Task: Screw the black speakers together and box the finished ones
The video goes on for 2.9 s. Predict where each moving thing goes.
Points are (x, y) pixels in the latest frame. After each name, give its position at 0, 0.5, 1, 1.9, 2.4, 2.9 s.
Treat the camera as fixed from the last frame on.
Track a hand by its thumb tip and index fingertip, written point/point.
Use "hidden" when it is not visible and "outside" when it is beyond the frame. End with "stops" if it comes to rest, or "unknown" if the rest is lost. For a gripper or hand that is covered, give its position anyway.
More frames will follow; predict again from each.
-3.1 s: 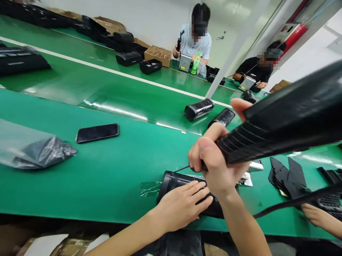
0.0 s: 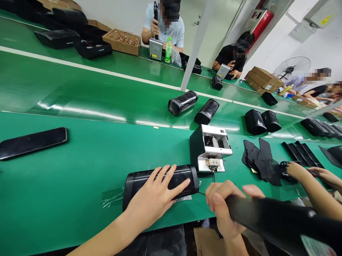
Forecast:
black electric screwdriver: (278, 224) (264, 222) (297, 144) hidden hidden (321, 214)
right hand: (213, 192)/(235, 186) (210, 202)/(228, 203) (253, 138)/(262, 146) unknown

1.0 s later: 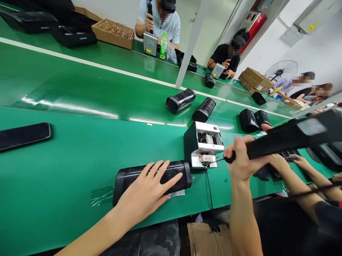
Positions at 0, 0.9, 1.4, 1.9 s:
black electric screwdriver: (281, 139) hidden hidden (298, 200)

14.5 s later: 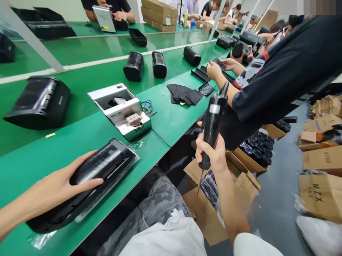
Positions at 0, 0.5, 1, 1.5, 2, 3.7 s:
black electric screwdriver: (212, 128) (219, 106) (123, 6) (113, 50) outside (119, 37)
black cylindrical speaker: (85, 185) (89, 187) (88, 181) (95, 185) (104, 187) (98, 188)
left hand: (100, 166)/(94, 152) (105, 176)/(100, 156) (104, 178)/(104, 151) (114, 188)/(109, 157) (126, 187)/(117, 157) (126, 186)/(114, 158)
right hand: (196, 139)/(198, 123) (198, 112)/(211, 103) (91, 7)/(133, 48) (96, 82)/(105, 69) outside (95, 68)/(101, 41)

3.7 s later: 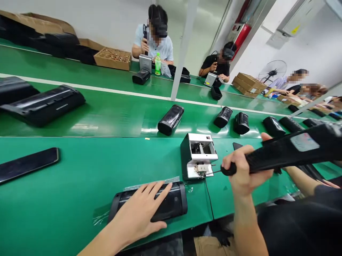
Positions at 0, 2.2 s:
black electric screwdriver: (278, 153) (241, 194)
left hand: (163, 222)/(171, 186) (169, 220)/(177, 209)
right hand: (232, 148)/(250, 138) (197, 174)/(202, 183)

